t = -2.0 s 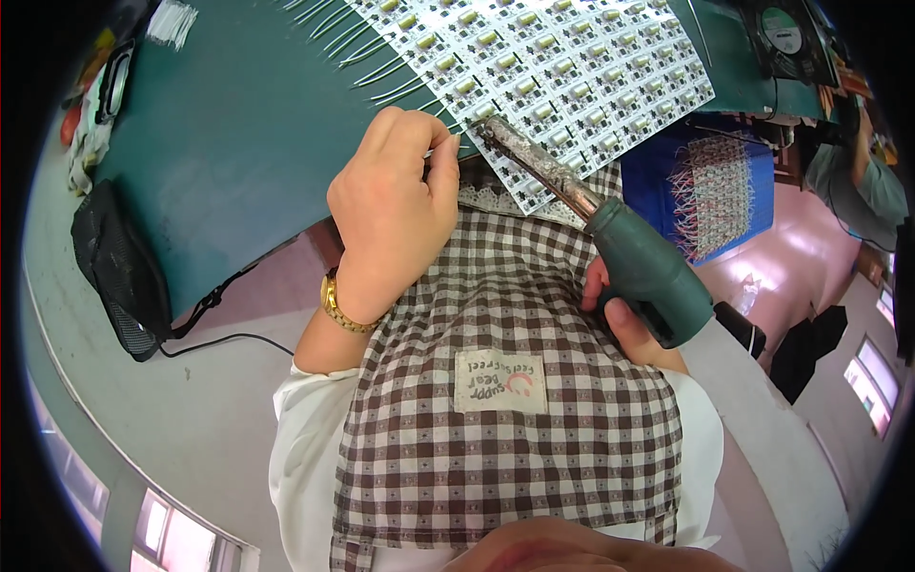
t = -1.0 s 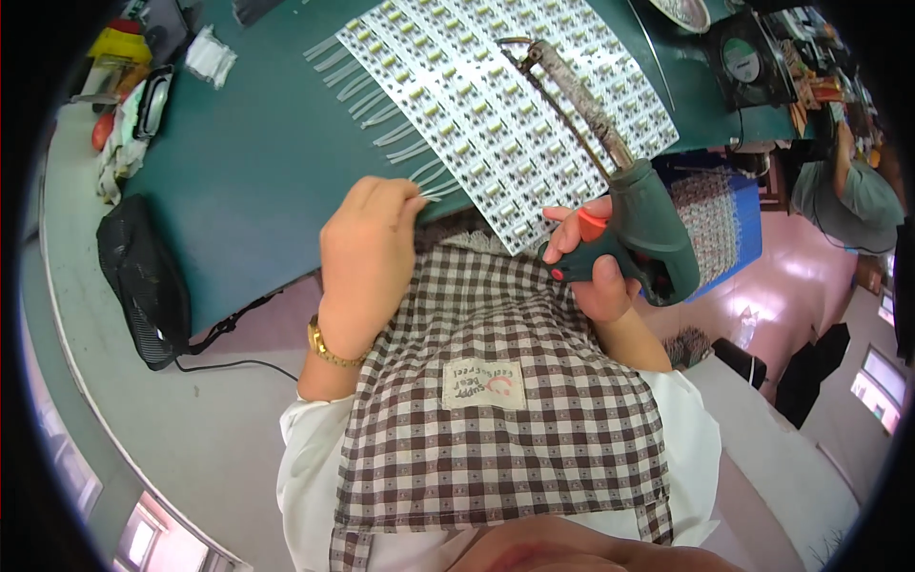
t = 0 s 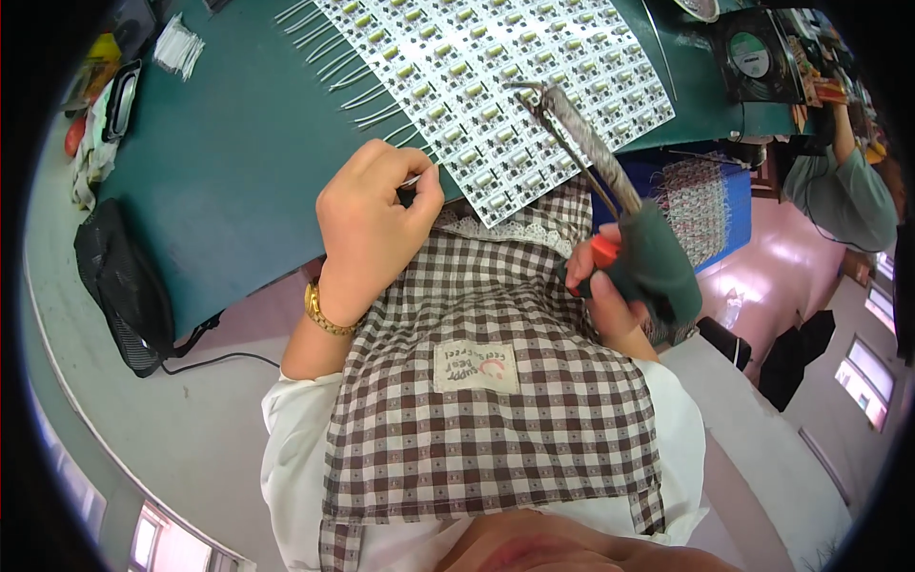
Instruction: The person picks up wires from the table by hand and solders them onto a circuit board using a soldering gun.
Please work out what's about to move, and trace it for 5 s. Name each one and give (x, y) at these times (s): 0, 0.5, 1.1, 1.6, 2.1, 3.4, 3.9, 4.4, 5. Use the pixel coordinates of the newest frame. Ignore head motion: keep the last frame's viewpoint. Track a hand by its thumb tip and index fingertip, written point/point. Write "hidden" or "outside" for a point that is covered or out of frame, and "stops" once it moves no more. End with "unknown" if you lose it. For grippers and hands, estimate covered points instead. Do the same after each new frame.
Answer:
green soldering gun: (648, 240) (599, 271) (585, 267) (612, 281) (608, 274) (611, 264) (611, 258) (600, 258) (582, 263)
bunch of short white wires: hidden hidden hidden hidden hidden hidden hidden (227, 37) (421, 173)
left hand: (426, 173)/(423, 174) (432, 173)/(427, 177) (421, 177)/(419, 179) (428, 178)/(424, 181) (436, 183)/(436, 186) (436, 180)/(432, 184) (207, 49)/(197, 58) (226, 41)/(217, 41) (403, 165)/(400, 167)
right hand: (600, 283)/(604, 224) (572, 307)/(568, 296) (563, 317)/(557, 304) (580, 310)/(574, 287) (581, 320)/(576, 286) (577, 309)/(573, 257) (578, 305)/(577, 268) (564, 301)/(568, 261) (556, 294)/(557, 270)

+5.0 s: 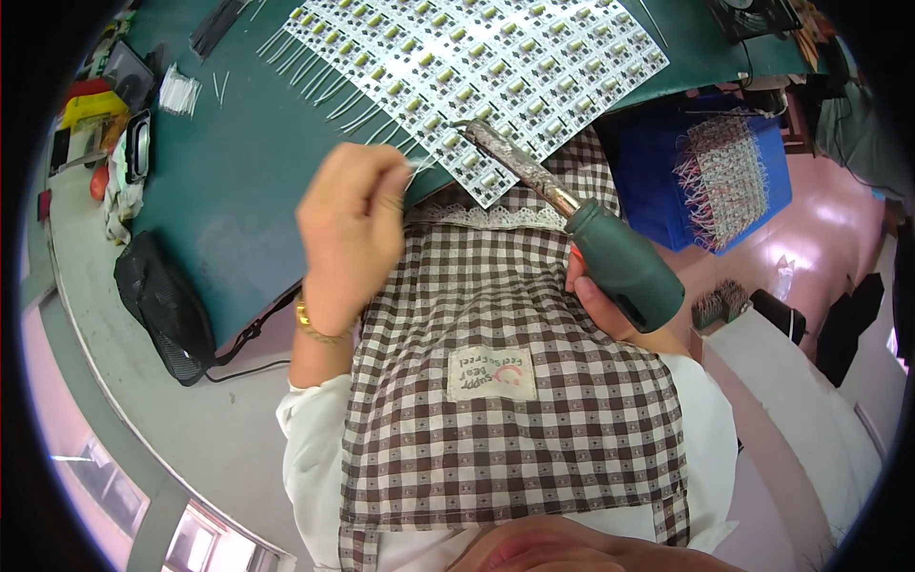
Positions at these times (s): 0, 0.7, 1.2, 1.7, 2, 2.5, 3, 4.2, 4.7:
green soldering gun: (603, 239) (616, 252) (611, 250) (621, 254) (631, 262) (628, 270) (621, 267) (628, 266) (644, 272)
bunch of short white wires: (415, 167) (427, 198) (427, 198) (427, 198) (391, 226) (438, 208) (446, 205) (447, 206) (468, 195)
left hand: (396, 162)/(393, 165) (438, 188)/(427, 194) (437, 186)/(426, 192) (431, 187)/(425, 186) (410, 203)/(400, 207) (447, 190)/(440, 202) (449, 189)/(444, 204) (443, 191)/(442, 202) (464, 201)/(456, 197)
right hand: (579, 276)/(577, 249) (593, 304)/(592, 292) (588, 304)/(589, 290) (594, 299)/(589, 281) (601, 306)/(588, 257) (602, 317)/(593, 278) (594, 313)/(591, 296) (591, 305)/(588, 282) (611, 314)/(602, 281)

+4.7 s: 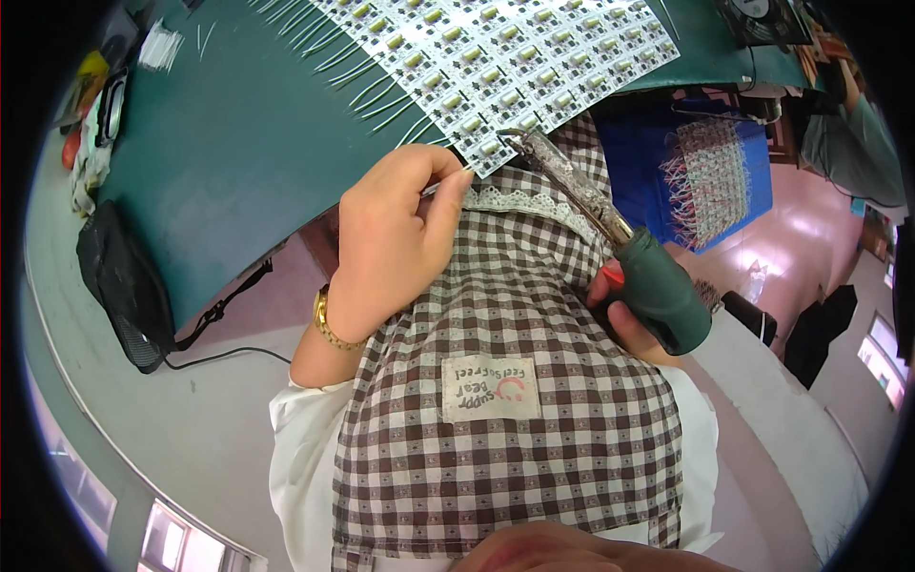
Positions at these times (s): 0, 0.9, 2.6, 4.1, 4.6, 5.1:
green soldering gun: (646, 266) (616, 261) (617, 269) (639, 280) (624, 279) (622, 278)
bunch of short white wires: (463, 170) (454, 160) hidden (436, 187) stops
right hand: (610, 309)/(602, 273) (592, 311)/(593, 285) (587, 313)/(589, 289) (603, 321)/(602, 285) (594, 323)/(596, 292) (583, 323)/(589, 284)

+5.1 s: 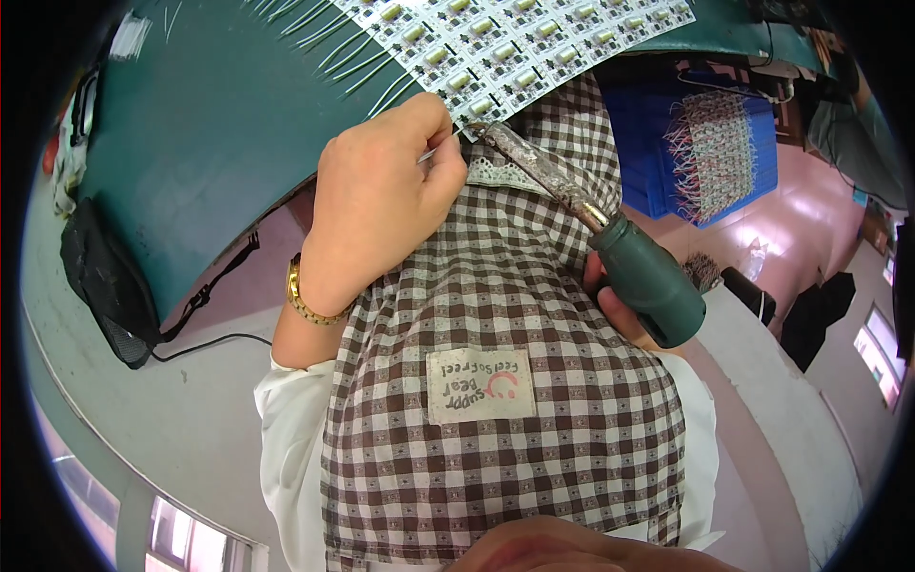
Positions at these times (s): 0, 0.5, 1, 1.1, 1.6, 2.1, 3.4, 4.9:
green soldering gun: (628, 253) (652, 260) (669, 246) (676, 243) (645, 241) (640, 235) (644, 244) (650, 225)
bunch of short white wires: (430, 153) (432, 152) (367, 95) (476, 106) (453, 117) (451, 126) (451, 130) (421, 120)
left hand: (447, 143)/(435, 147) (448, 143)/(434, 149) (381, 120)/(375, 119) (447, 108)/(443, 106) (461, 106)/(461, 104) (461, 114)/(464, 119) (454, 120)/(459, 122) (439, 115)/(441, 108)
right hand: (585, 301)/(592, 259) (596, 298)/(596, 257) (611, 282)/(609, 249) (620, 283)/(617, 237) (604, 285)/(595, 264) (602, 281)/(597, 265) (590, 285)/(601, 240) (607, 261)/(607, 202)

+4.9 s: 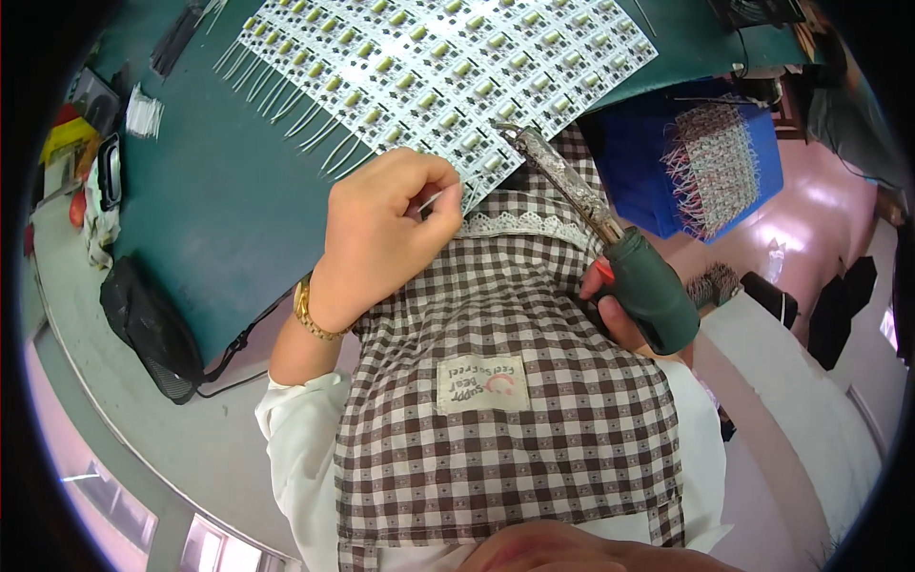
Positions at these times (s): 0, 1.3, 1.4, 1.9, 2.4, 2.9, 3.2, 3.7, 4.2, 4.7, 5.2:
green soldering gun: (638, 263) (650, 281) (651, 281) (641, 270) (627, 256) (641, 249) (615, 251) (615, 256) (644, 265) (635, 249) (645, 197)
bunch of short white wires: (430, 200) (428, 202) (428, 200) (383, 170) (428, 161) (420, 159) (419, 162) (428, 162) (438, 161) hidden hidden
left hand: (445, 194)/(445, 190) (442, 186)/(439, 189) (442, 185)/(438, 188) (414, 166)/(405, 165) (419, 167)/(420, 163) (420, 159)/(430, 151) (418, 161)/(428, 154) unknown
right hand: (603, 299)/(598, 248) (610, 323)/(603, 285) (611, 322)/(601, 283) (605, 316)/(596, 270) (585, 300)/(595, 285) (608, 303)/(605, 254) (591, 307)/(588, 284) (587, 318)/(581, 285) (594, 303)/(602, 282) (595, 300)/(591, 250) (608, 256)/(604, 198)

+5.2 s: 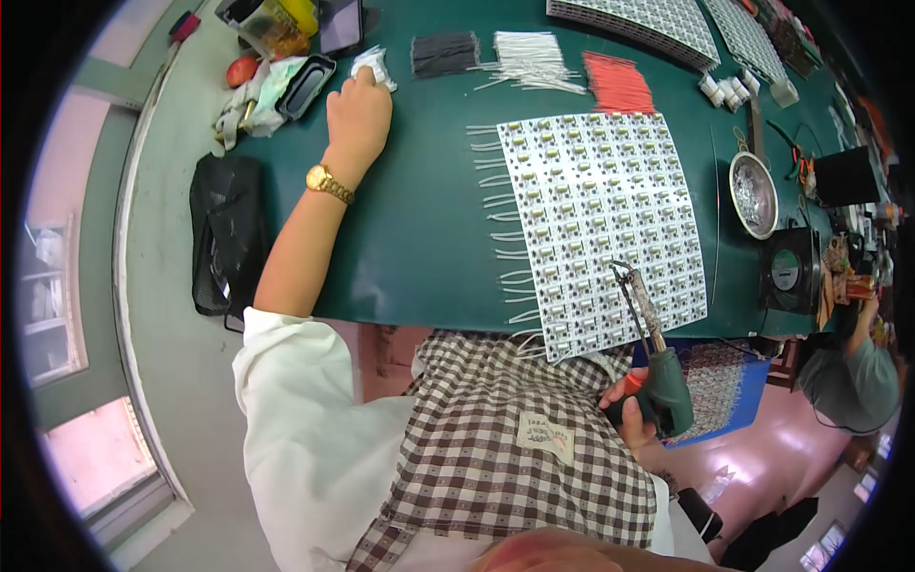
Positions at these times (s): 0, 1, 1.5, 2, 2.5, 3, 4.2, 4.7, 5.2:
green soldering gun: (665, 375) (788, 197) (670, 225) (674, 252) (665, 241) (655, 249) (674, 247) (653, 249) (659, 255)
bunch of short white wires: hidden (501, 111) (535, 155) (536, 131) (531, 149) (518, 161) (525, 164) (528, 169) (530, 173)
left hand: (373, 100)/(373, 97) (487, 111)/(483, 110) (534, 148)/(518, 151) (533, 141)/(531, 146) (527, 145)/(519, 146) (536, 161)/(521, 163) (539, 168)/(526, 168) stops
right hand: (630, 402)/(640, 368) (741, 283)/(732, 207) (648, 284)/(642, 246) (636, 321)/(636, 271) (631, 311)/(632, 260) (623, 320)/(625, 278) (638, 317)/(637, 275) (627, 319)/(625, 285) (627, 325)/(624, 290)

